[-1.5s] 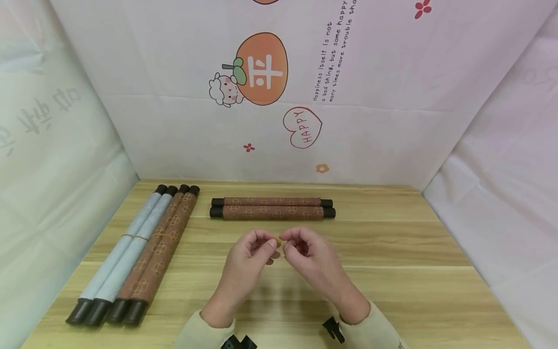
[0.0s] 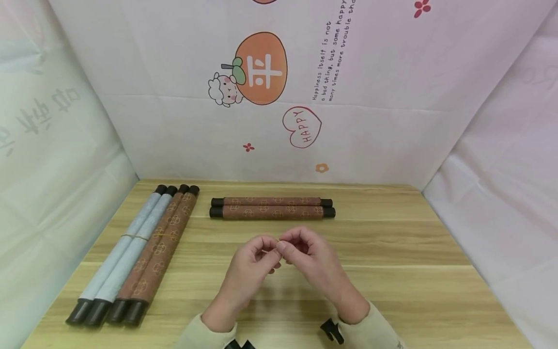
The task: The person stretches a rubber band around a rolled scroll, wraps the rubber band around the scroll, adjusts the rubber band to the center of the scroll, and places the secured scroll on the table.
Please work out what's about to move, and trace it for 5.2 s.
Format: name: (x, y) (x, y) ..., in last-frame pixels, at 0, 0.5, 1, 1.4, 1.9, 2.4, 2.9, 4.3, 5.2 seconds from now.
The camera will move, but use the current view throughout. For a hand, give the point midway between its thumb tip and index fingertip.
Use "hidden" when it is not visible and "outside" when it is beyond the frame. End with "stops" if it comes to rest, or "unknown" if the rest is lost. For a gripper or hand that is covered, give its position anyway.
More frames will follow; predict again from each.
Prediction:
left hand: (286, 249) (276, 241) (287, 246) (274, 237) (275, 236) (286, 244) (278, 241) (275, 239) (282, 246)
right hand: (283, 243) (286, 241) (294, 235) (283, 243) (286, 239) (289, 240) (289, 242) (285, 245) (294, 239)

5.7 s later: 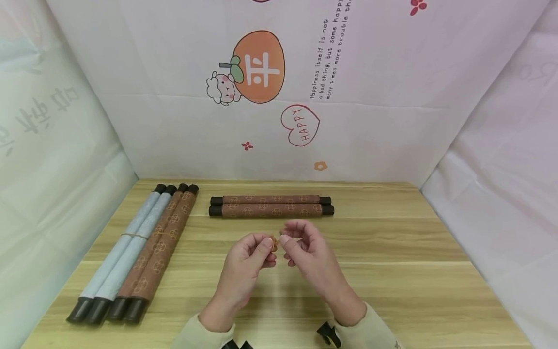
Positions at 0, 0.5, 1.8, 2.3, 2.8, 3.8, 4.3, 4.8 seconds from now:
yellow rubber band: (276, 242) (277, 241) (272, 247) (278, 242) (283, 244) (270, 245) (296, 247) (295, 234)
left hand: (279, 242) (281, 242) (274, 239) (275, 236) (280, 242) (274, 233) (294, 250) (302, 240)
right hand: (288, 233) (283, 246) (280, 245) (292, 236) (298, 231) (284, 255) (314, 230) (296, 229)

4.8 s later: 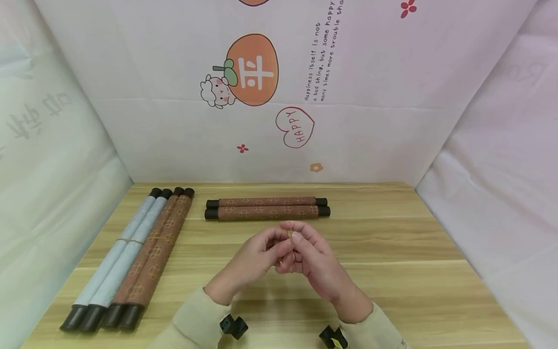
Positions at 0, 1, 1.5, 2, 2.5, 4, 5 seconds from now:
brown patterned scroll: (268, 208) (268, 208) (268, 208) (268, 207) (266, 211) (262, 227) (262, 227)
yellow rubber band: (290, 236) (292, 244) (286, 246) (285, 244) (286, 245) stops
left hand: (298, 242) (276, 208) (279, 208) (278, 209) (276, 213) (281, 227) (282, 225)
right hand: (292, 231) (289, 236) (286, 240) (284, 240) (285, 241) stops

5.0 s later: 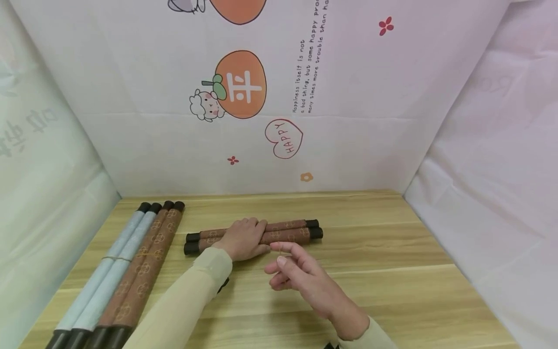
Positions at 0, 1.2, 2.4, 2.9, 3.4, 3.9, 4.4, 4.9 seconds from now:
brown patterned scroll: (254, 237) (247, 237) (224, 250) (231, 255) (233, 257) (234, 260) (235, 266) (232, 268)
yellow rubber band: (280, 256) (295, 255) (316, 246) (309, 251) (308, 256) (305, 259) (303, 260) (298, 264)
left hand: (273, 235) (266, 240) (245, 251) (252, 257) (256, 259) (260, 258) (283, 261) (292, 266)
right hand: (279, 253) (296, 247) (320, 241) (310, 249) (306, 256) (306, 259) (304, 260) (300, 264)

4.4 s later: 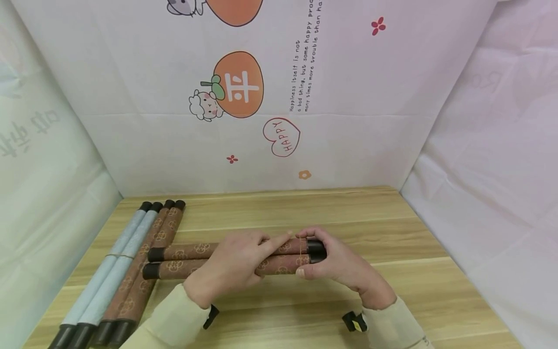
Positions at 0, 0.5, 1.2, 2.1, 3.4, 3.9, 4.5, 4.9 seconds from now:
brown patterned scroll: (235, 260) (232, 262) (226, 257) (220, 261) (220, 256) (216, 250) (217, 249) (221, 253)
yellow rubber band: (301, 253) (296, 257) (290, 248) (285, 249) (280, 252) (278, 249) (278, 247) (276, 253)
left hand: (281, 255) (290, 259) (278, 248) (277, 246) (272, 238) (264, 229) (265, 228) (269, 233)
right hand: (302, 253) (298, 258) (301, 248) (287, 268) (287, 294) (288, 300) (286, 290) (285, 307)

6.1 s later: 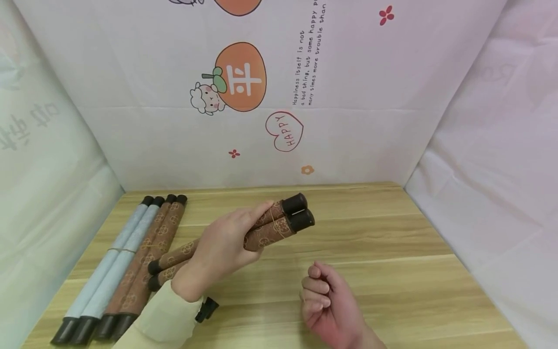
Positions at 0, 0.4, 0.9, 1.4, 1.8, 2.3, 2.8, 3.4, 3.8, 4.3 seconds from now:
brown patterned scroll: (225, 246) (234, 247) (232, 251) (227, 253) (224, 254) (223, 254) (221, 255) (222, 261) (222, 263) (224, 266)
yellow rubber band: (283, 236) (292, 242) (283, 251) (287, 255) (301, 258) (302, 260) (298, 261) (296, 264) stops
left hand: (271, 226) (276, 238) (274, 247) (274, 248) (282, 248) (286, 249) (286, 248) (291, 253) stops
right hand: (324, 269) (325, 249) (322, 245) (316, 240) (311, 241) (301, 243) (297, 248) (299, 248) stops

